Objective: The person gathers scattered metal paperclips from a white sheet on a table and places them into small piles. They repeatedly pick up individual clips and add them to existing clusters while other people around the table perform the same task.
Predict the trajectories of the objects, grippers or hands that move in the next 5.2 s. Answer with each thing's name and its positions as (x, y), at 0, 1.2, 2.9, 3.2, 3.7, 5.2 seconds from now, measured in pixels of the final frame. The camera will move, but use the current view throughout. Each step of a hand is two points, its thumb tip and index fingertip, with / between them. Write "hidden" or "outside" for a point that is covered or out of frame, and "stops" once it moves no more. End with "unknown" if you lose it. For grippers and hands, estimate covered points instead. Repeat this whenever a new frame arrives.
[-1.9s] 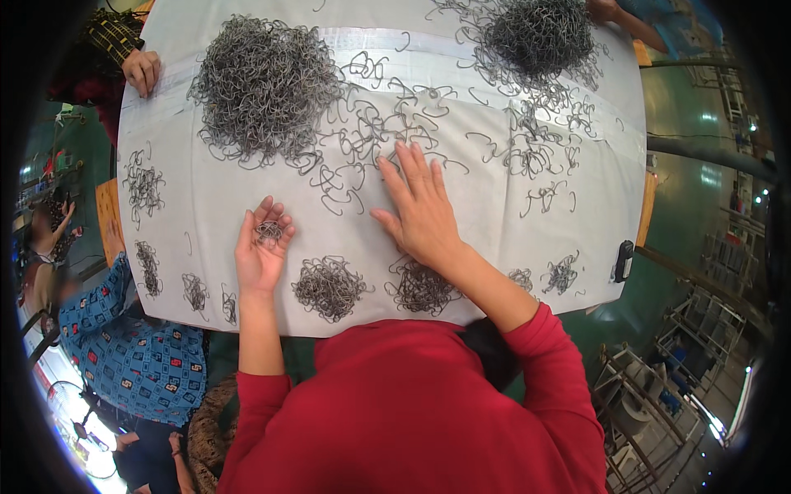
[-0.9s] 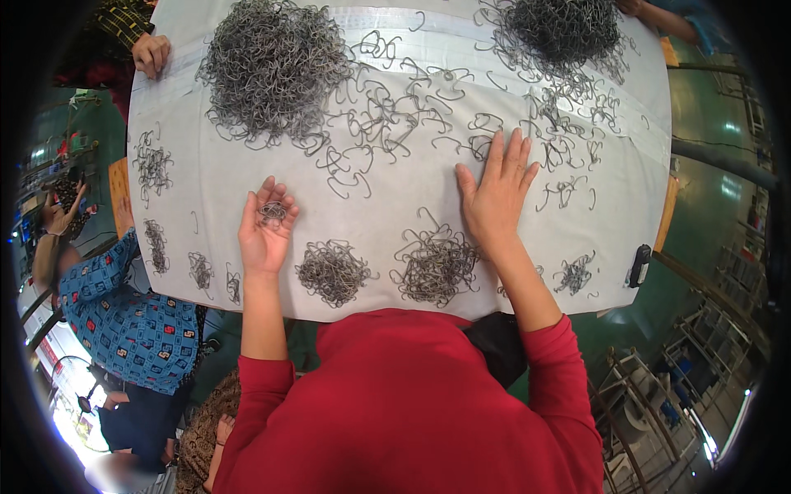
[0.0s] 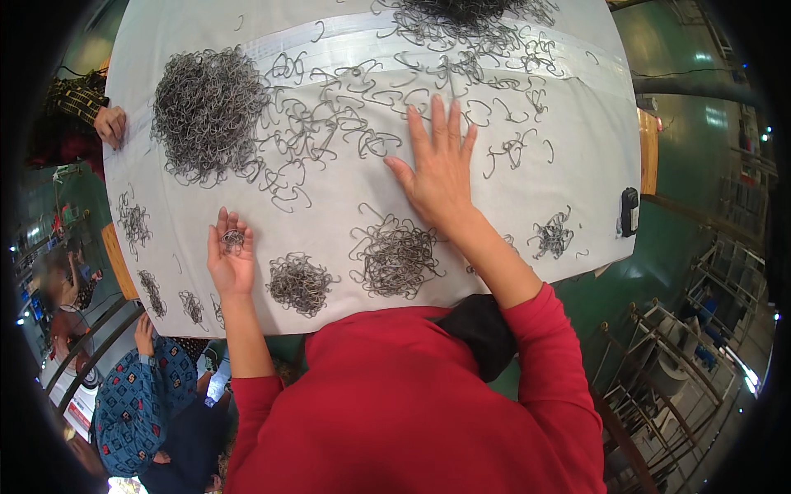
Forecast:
right hand: (387, 161)/(412, 108) (353, 148)/(369, 94) (479, 145)/(502, 113) (420, 155)/(438, 108) (399, 163)/(416, 110) (230, 123)/(222, 72)

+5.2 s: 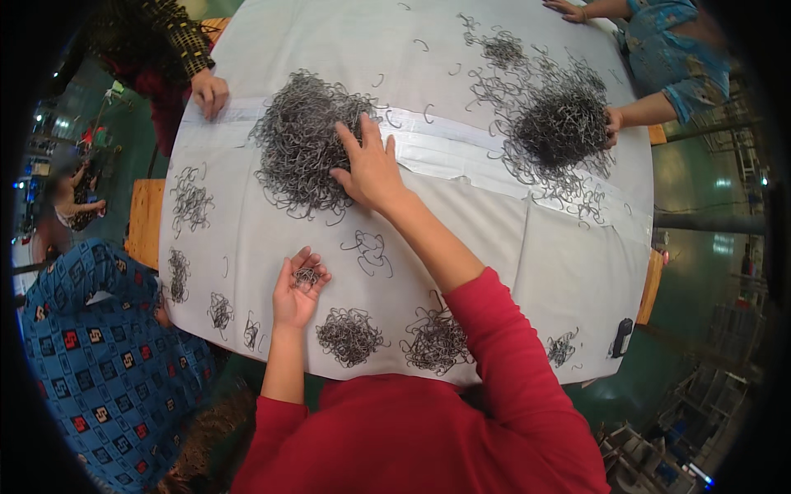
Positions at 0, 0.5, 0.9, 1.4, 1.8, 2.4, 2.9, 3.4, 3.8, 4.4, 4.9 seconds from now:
small handful of metal clips: (305, 275) (302, 277) (299, 276) (299, 273) (299, 274) (309, 271) (368, 258) (369, 256) stops
loose cluster of metal clips: (368, 253) (368, 253) (368, 253) (363, 248) (325, 188) hidden hidden hidden hidden hidden hidden
left hand: (283, 258)/(306, 249) (279, 261)/(302, 251) (276, 258)/(299, 247) (275, 257)/(298, 245) (276, 257)/(298, 245) (292, 251)/(314, 245) (357, 234)/(380, 235) (359, 232)/(381, 233) stops
right hand: (335, 169)/(347, 119) (486, 207)/(494, 178) (486, 232)/(495, 204) (363, 290)/(353, 269) (324, 201)/(325, 192) (438, 253)/(446, 220) (486, 232)/(494, 212) (511, 208)/(514, 207) (474, 299)/(475, 291) (509, 200)/(517, 174) (498, 199)/(502, 179)

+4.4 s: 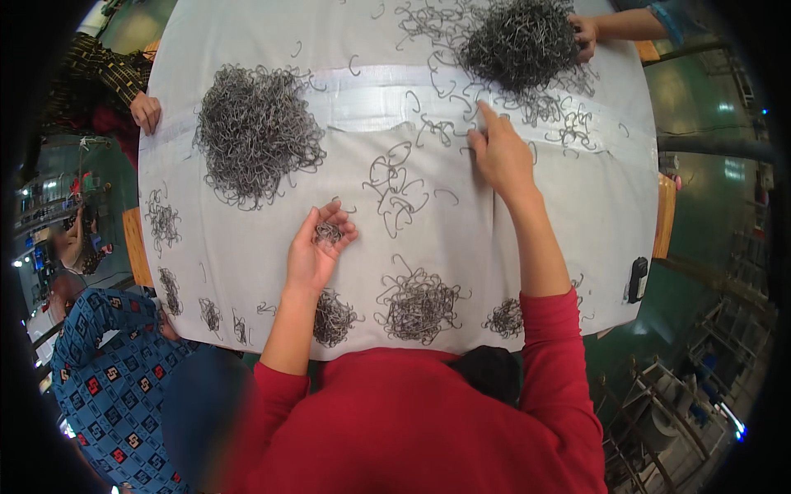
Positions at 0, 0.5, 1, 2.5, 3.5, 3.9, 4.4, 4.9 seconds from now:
small handful of metal clips: (328, 232) (334, 227) (332, 232) (348, 259) (276, 248) stops
left hand: (310, 213)/(335, 207) (315, 207)/(339, 202) (315, 209)/(341, 201) (334, 235)/(358, 233) (259, 232)/(276, 220) stops
right hand: (473, 142)/(477, 111) (459, 142)/(459, 120) (473, 176)/(457, 156) (415, 199)/(407, 187) (416, 188)/(413, 162) (501, 172)/(516, 144) (489, 157)/(499, 139) (467, 113)/(489, 89)

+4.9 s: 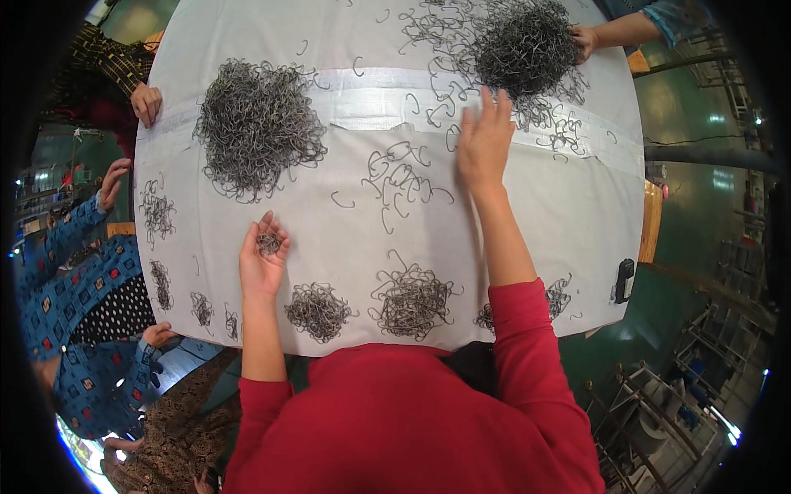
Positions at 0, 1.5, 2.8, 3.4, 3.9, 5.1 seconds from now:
small handful of metal clips: (268, 243) (273, 242) (274, 252) (274, 242) (305, 234) (287, 241)
tangled clump of metal clips: outside outside (418, 17) (472, 121) (469, 140) hidden
left hand: (253, 224)/(268, 213) (255, 224)/(274, 214) (255, 234)/(275, 225) (256, 225)/(275, 213) (289, 213)/(312, 205) (269, 223)/(290, 212)
right hand: (466, 113)/(489, 92) (369, 159)/(397, 115) (409, 32)/(420, 10) (487, 115)/(493, 104) (525, 125)/(520, 102) (395, 141)/(401, 139)

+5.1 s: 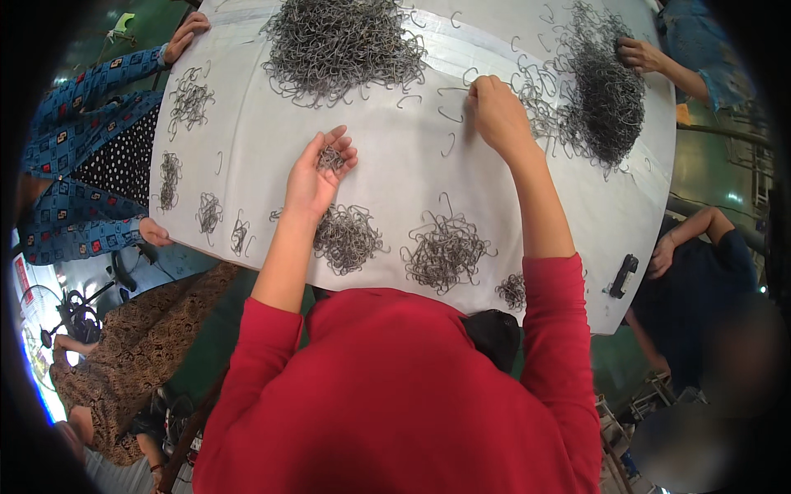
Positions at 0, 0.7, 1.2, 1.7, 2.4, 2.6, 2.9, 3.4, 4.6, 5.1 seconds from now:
right hand: (469, 95)/(474, 96) (542, 198)/(545, 191) (539, 259)/(543, 249) (548, 140)/(550, 135) (542, 271)/(542, 267) (542, 262)/(544, 257) (540, 136)/(544, 141) (556, 148)/(552, 153) (524, 148)/(529, 137) (534, 143)/(523, 127)

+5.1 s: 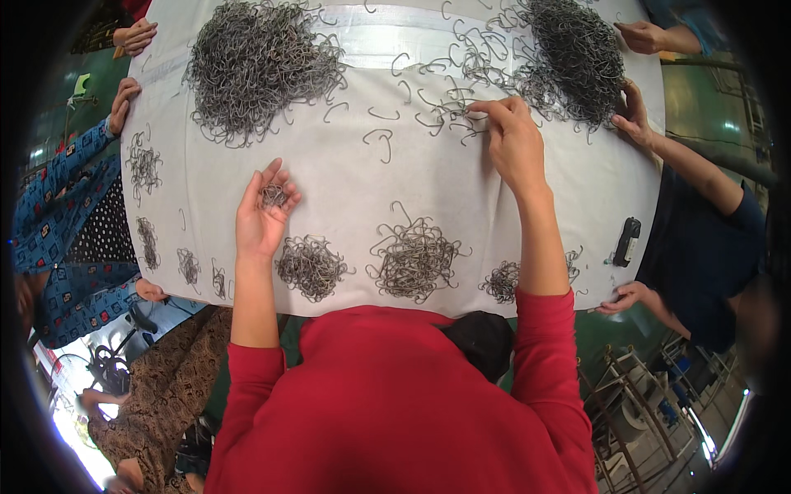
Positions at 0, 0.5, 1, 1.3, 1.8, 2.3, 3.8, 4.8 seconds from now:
small handful of metal clips: (273, 196) (273, 195) (273, 195) (274, 196) (275, 197) (274, 198) (276, 193) (351, 191)
left hand: (255, 175)/(278, 161) (254, 175)/(279, 162) (256, 175)/(278, 163) (256, 175)/(279, 163) (256, 177)/(281, 164) (254, 177)/(280, 165) (257, 173)/(281, 162) (340, 161)/(372, 162)
right hand: (492, 119)/(476, 104) (441, 155)/(435, 134) (437, 115)/(454, 85) (451, 123)/(465, 95) (452, 115)/(460, 96) (384, 100)/(387, 80) (481, 94)/(484, 91) (469, 84)/(474, 83)

